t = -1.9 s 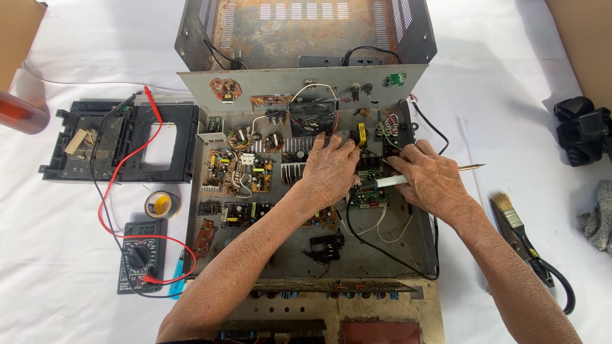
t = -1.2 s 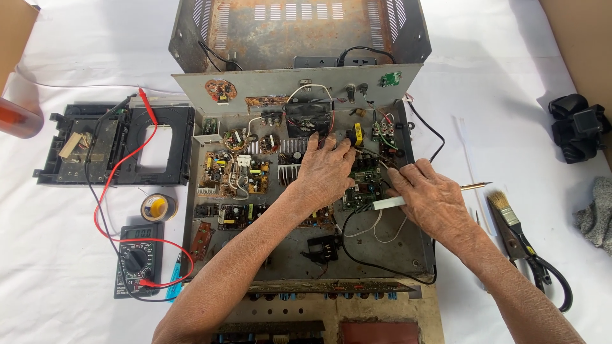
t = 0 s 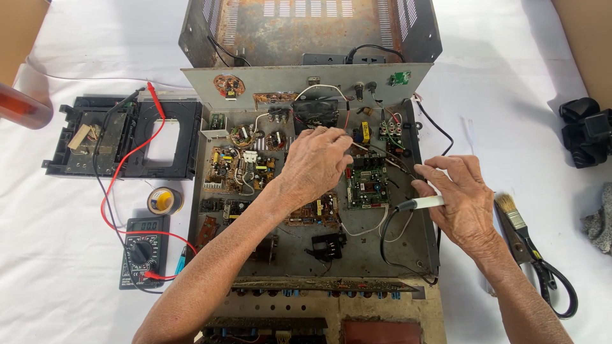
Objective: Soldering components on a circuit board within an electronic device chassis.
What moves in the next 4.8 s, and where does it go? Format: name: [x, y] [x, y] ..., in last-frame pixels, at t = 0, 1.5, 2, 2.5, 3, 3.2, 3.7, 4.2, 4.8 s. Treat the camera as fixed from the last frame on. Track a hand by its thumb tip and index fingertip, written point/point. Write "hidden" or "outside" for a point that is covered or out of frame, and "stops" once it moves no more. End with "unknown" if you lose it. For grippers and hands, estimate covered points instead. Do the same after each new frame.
white soldering iron with black cord: [440, 201] [446, 209] [441, 206] [442, 207] [445, 213] [436, 218] [416, 235] [421, 234] [421, 231]
left hand: [348, 158]/[348, 144] [364, 256]/[349, 209] [362, 254]/[347, 206] [358, 252]/[349, 204] [360, 253]/[346, 211] [360, 255]/[347, 212] [358, 255]/[348, 211] [357, 256]/[349, 210] [350, 252]/[349, 211]
right hand: [417, 179]/[416, 168] [425, 204]/[417, 198] [416, 201]/[410, 196] [417, 202]/[410, 197] [419, 205]/[414, 201] [406, 207]/[409, 198] [382, 220]/[393, 209] [385, 223]/[399, 207] [389, 221]/[396, 208]

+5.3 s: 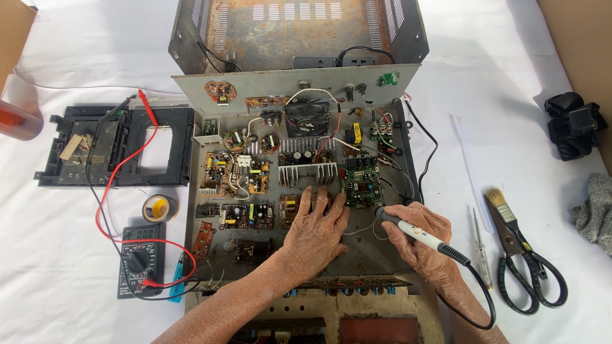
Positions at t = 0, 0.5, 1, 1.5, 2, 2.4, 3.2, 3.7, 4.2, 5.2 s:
white soldering iron with black cord: [411, 230] [410, 233] [411, 232] [418, 232] [417, 213] [441, 180] [425, 172] [430, 173] [435, 173] [426, 180]
right hand: [381, 220]/[387, 208] [384, 222]/[385, 209] [384, 221]/[387, 208] [385, 220]/[392, 205] [388, 208]/[389, 196] [410, 178]/[405, 177] [399, 171]/[396, 175] [405, 170]/[403, 178] [408, 171]/[406, 178] [396, 178]/[393, 179]

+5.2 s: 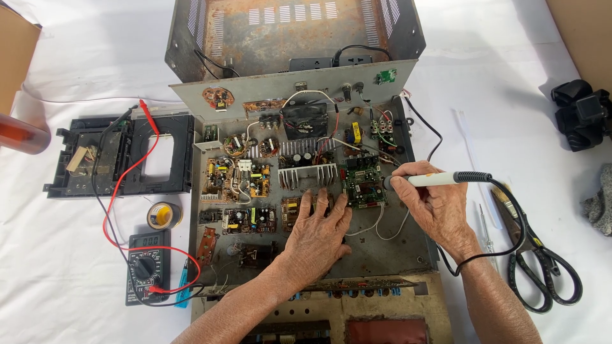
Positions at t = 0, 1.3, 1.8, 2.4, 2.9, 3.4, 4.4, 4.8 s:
right hand: [396, 179]/[394, 180] [388, 181]/[393, 176] [385, 180]/[392, 176] [380, 181]/[393, 177] [380, 181]/[394, 178] [391, 177]/[395, 174] [401, 168]/[402, 165] [396, 168]/[400, 165]

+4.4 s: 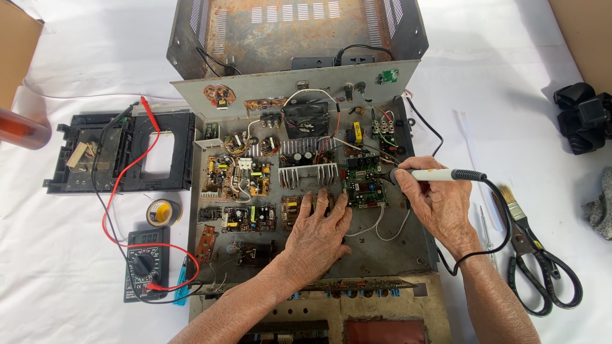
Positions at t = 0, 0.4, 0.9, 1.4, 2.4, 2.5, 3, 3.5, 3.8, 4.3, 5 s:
white soldering iron with black cord: [427, 175] [424, 173] [429, 173] [426, 173] [430, 172] [430, 172] [428, 174] [439, 170] [432, 152] [387, 136] [303, 134]
right hand: [401, 167]/[403, 165] [396, 168]/[400, 165] [401, 168]/[402, 164] [399, 169]/[400, 167] [402, 167]/[401, 165] [401, 168]/[401, 165] [400, 171]/[399, 166] [409, 164]/[407, 162] [403, 148]/[399, 154] [364, 147]/[373, 157] [275, 154]/[271, 159]

